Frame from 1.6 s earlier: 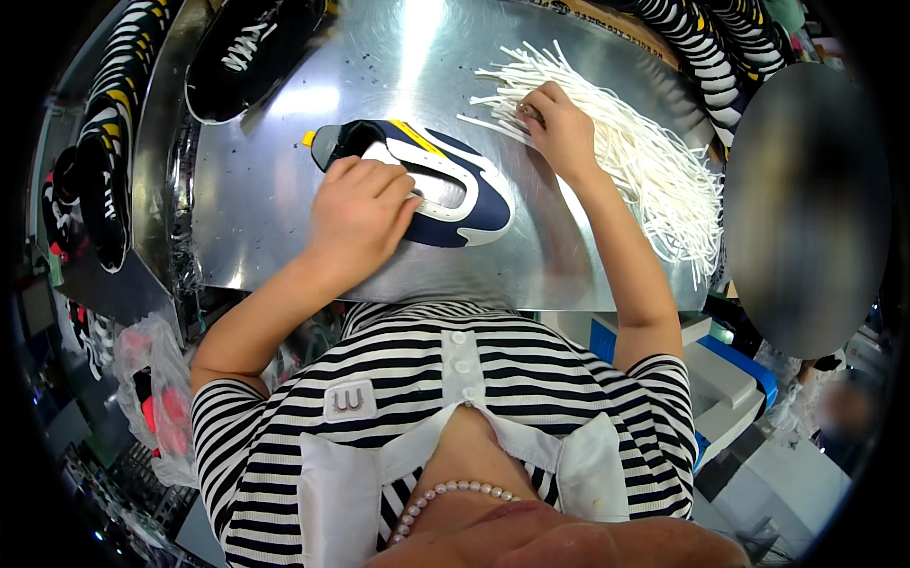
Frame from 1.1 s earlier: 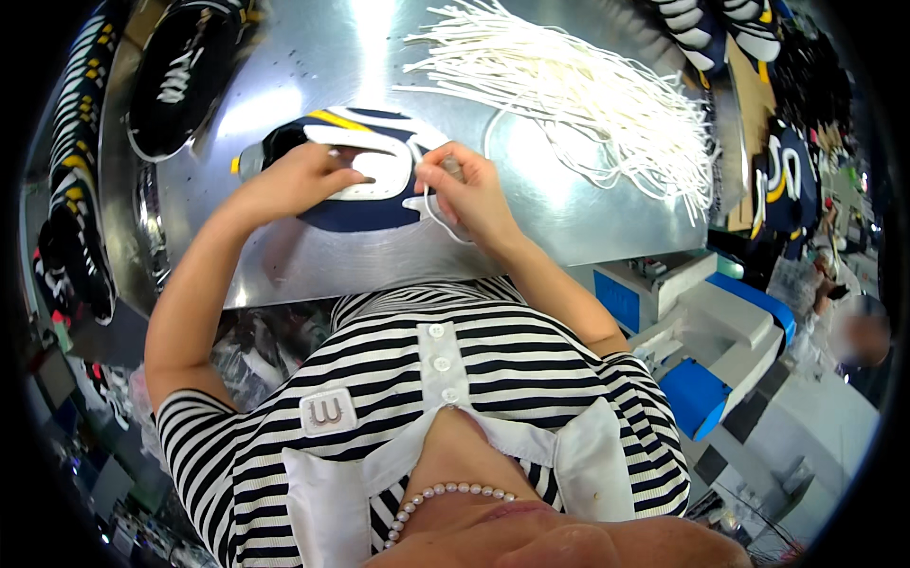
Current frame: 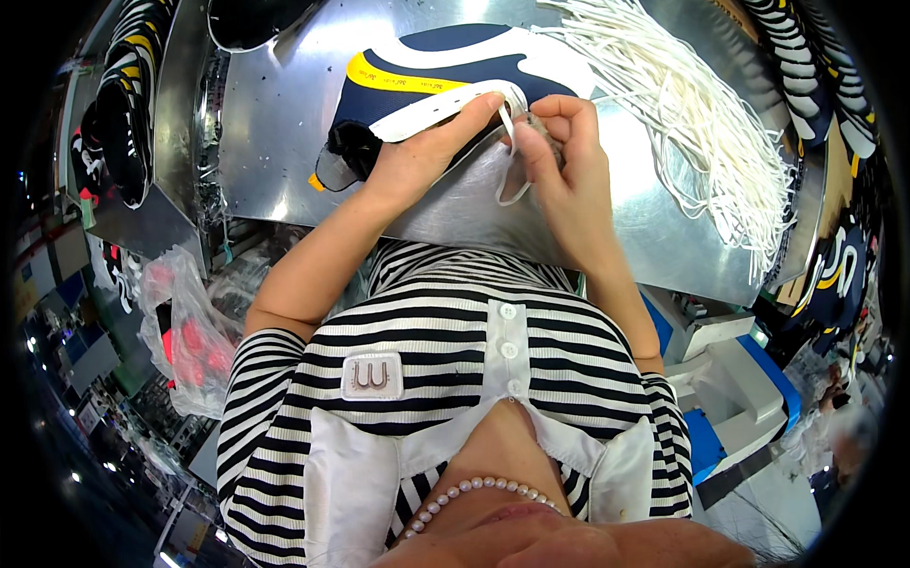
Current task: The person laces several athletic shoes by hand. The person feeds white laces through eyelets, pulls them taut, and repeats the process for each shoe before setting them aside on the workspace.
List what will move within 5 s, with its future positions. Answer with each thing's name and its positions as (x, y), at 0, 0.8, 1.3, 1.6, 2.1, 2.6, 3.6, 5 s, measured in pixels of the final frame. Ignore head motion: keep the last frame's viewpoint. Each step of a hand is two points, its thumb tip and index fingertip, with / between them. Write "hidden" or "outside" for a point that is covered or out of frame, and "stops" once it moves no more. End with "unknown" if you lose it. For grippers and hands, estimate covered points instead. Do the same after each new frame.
navy, white and yellow shoe upper: (444, 97) (448, 120) (449, 93) (436, 69) (438, 5) (290, 4) (482, 112) (472, 103)
white shoelace: (506, 177) (500, 203) (517, 181) (521, 148) (506, 19) (489, 102) (524, 169) (516, 217)
small lacing awl: (542, 135) (575, 95) (594, 73) (601, 85) hidden hidden hidden (609, 110)
left hand: (492, 104)/(492, 96) (494, 132)/(499, 115) (461, 93)/(458, 88) (462, 118)/(458, 95) (438, 69)/(443, 45) outside (527, 113)/(505, 104) (507, 140)/(502, 145)
right hand: (513, 129)/(536, 114) (509, 116)/(521, 103) (537, 69)/(561, 47) (562, 68)/(565, 68) (502, 58)/(473, 62) (579, 267)/(578, 254) (560, 118)/(565, 110) (553, 102)/(591, 87)

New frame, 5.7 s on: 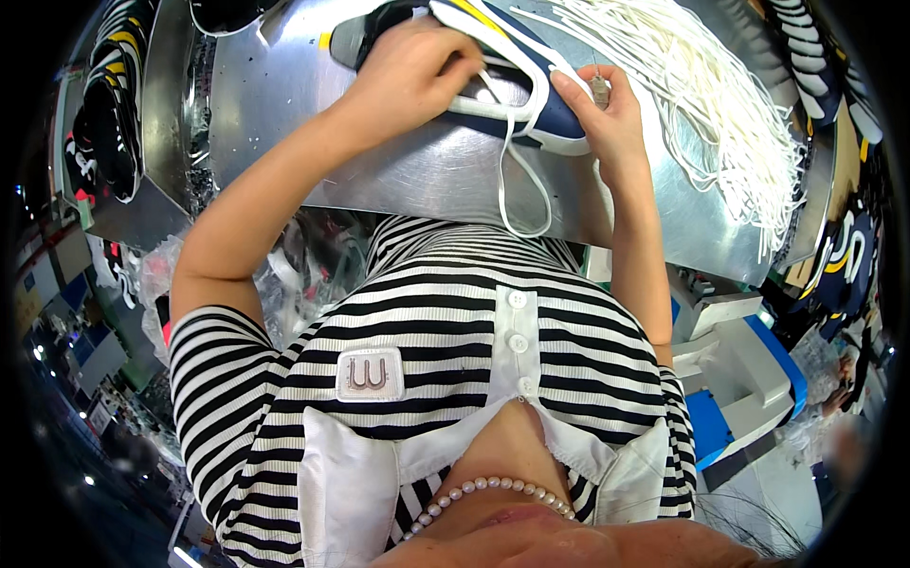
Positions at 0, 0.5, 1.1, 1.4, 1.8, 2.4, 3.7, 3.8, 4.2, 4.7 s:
navy, white and yellow shoe upper: (483, 74) (521, 84) (555, 74) (517, 63) (519, 76) (517, 74) (506, 81) (503, 85) (512, 88) (508, 81)
white shoelace: (509, 170) (360, 39) (577, 117) (564, 106) (561, 128) (555, 129) outside (564, 88) (556, 94) (541, 100)
small lacing awl: (600, 89) (647, 108) (616, 101) (608, 86) (589, 96) hidden hidden hidden hidden hidden
left hand: (467, 68)/(469, 67) (183, 33)/(177, 32) (588, 72)/(602, 56) (528, 61)/(514, 61) (562, 77)/(544, 76) (547, 82)/(536, 79) (203, 6)/outside (453, 84)/(454, 45) (521, 111)/(516, 90) (521, 124)/(519, 101)
right hand: (558, 76)/(575, 75) (614, 92)/(623, 90) (594, 92)/(583, 86) (576, 75)/(581, 58) (561, 86)/(584, 69) (582, 94)/(584, 97) (595, 51)/(596, 40) (595, 50)/(597, 40) (580, 117)/(586, 93) (543, 125)/(559, 110)

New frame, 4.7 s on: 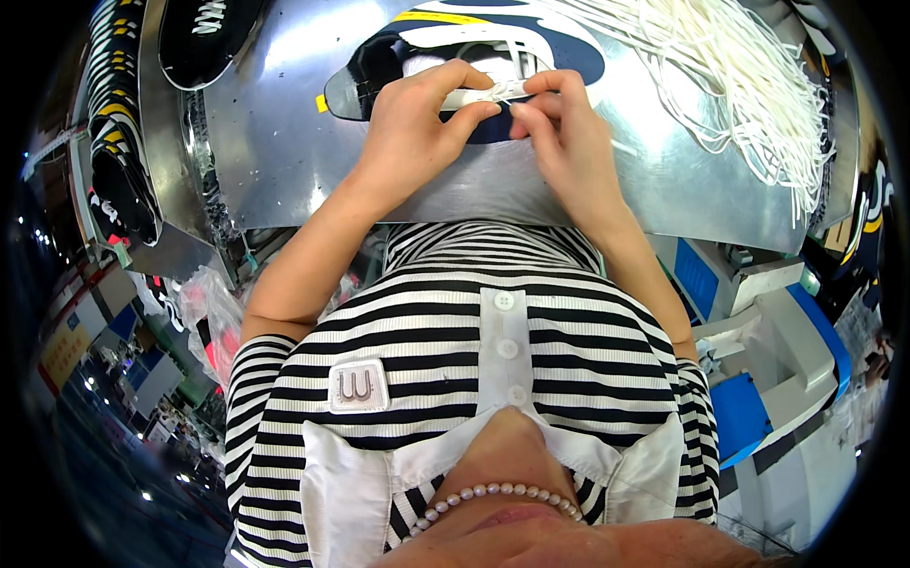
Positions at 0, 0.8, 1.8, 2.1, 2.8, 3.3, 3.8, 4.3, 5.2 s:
navy, white and yellow shoe upper: (466, 71) (464, 91) (466, 112) (465, 109) (476, 89) (472, 78) (443, 37) (472, 23) outside
white shoelace: (506, 82) (500, 130) (507, 125) (496, 125) (508, 90) (512, 85) (521, 53) (525, 28) (533, 12)
small lacing awl: hidden (522, 102) (563, 102) (567, 96) (577, 84) (555, 150) (564, 83) (547, 107) (519, 94)
left hand: (490, 113)/(483, 89) (481, 144)/(476, 136) (484, 106)/(461, 61) (475, 105)/(462, 57) (462, 75)/(460, 23) (489, 110)/(484, 82) (498, 90)/(489, 69) (481, 72)/(493, 42) (453, 37)/outside
right hand: (514, 109)/(530, 89) (498, 115)/(493, 101) (521, 90)/(528, 76) (513, 110)/(530, 103) (540, 91)/(566, 75) (549, 160)/(540, 138) (522, 81)/(525, 75) (553, 104)/(492, 103) (476, 122)/(467, 117)

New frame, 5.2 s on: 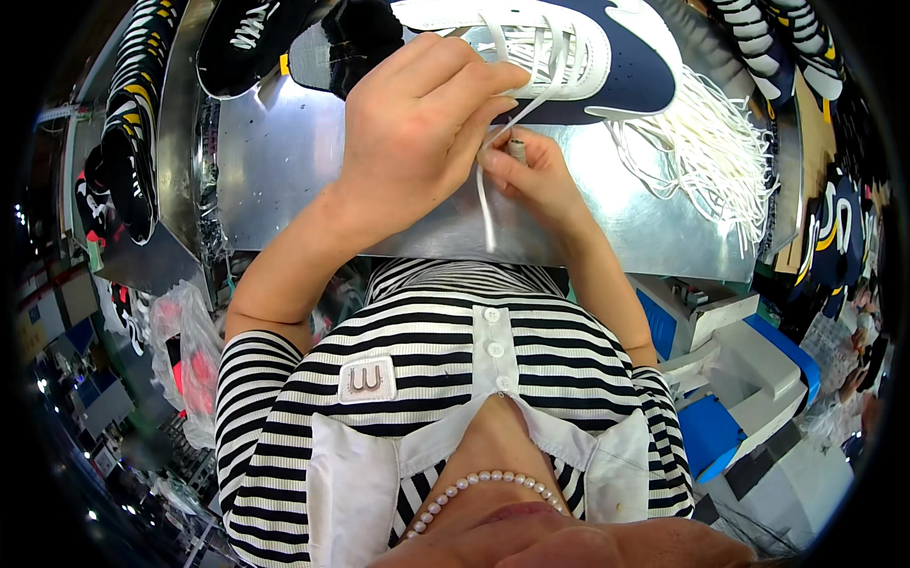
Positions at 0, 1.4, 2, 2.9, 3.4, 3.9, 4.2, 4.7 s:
navy, white and yellow shoe upper: (498, 54) (471, 119) (462, 133) (465, 144) (458, 147) (456, 147) (455, 147) (464, 144)
white shoelace: (533, 85) (512, 120) (499, 142) (497, 146) (495, 149) (496, 161) (492, 164) (486, 160)
small lacing awl: (515, 149) (536, 175) hidden hidden (533, 114) (524, 118) (548, 150) hidden
left hand: (485, 98)/(511, 71) (491, 152)/(476, 131) (469, 164)/(469, 150) (475, 181)/(477, 171) (473, 128)/(462, 94) (490, 140)/(467, 99) (486, 143)/(464, 99) (473, 144)/(476, 105)
right hand: (480, 168)/(472, 164) (515, 162)/(522, 161) (517, 175)/(531, 173) unknown

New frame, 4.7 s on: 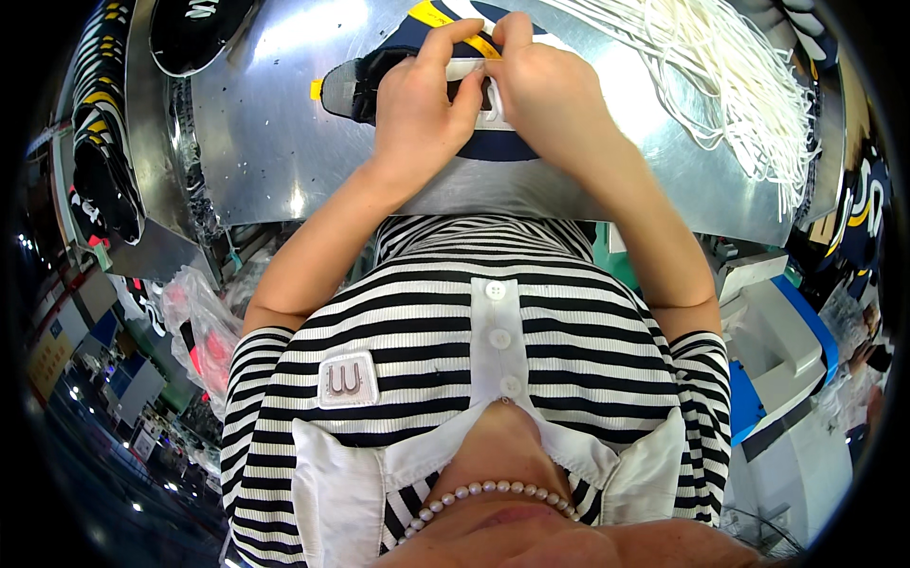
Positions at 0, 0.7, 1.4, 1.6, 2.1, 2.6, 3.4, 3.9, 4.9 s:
navy, white and yellow shoe upper: (466, 82) (471, 74) (478, 63) (475, 63) (477, 66) (482, 66) (483, 89) (477, 96) (387, 51)
white shoelace: (495, 99) (503, 77) (507, 67) (504, 68) (513, 70) (520, 66) (526, 91) (524, 94) (450, 54)
small lacing awl: hidden hidden (525, 132) (525, 141) (548, 109) (555, 113) (579, 89) (593, 76) (503, 17)
left hand: (477, 82)/(476, 36) (488, 72)/(482, 27) (483, 42)/(482, 11) (468, 93)/(470, 51) (481, 99)/(478, 70) (490, 99)/(472, 74) (492, 129)/(490, 103) (450, 142)/(445, 97) (305, 86)/(319, 40)
right hand: (502, 69)/(513, 56) (538, 86)/(531, 58) (490, 137)/(478, 118) (496, 136)/(487, 117) (507, 96)/(511, 99) (523, 104)/(539, 94) (560, 113)/(561, 105) (557, 69)/(561, 52) (461, 17)/(460, 12)

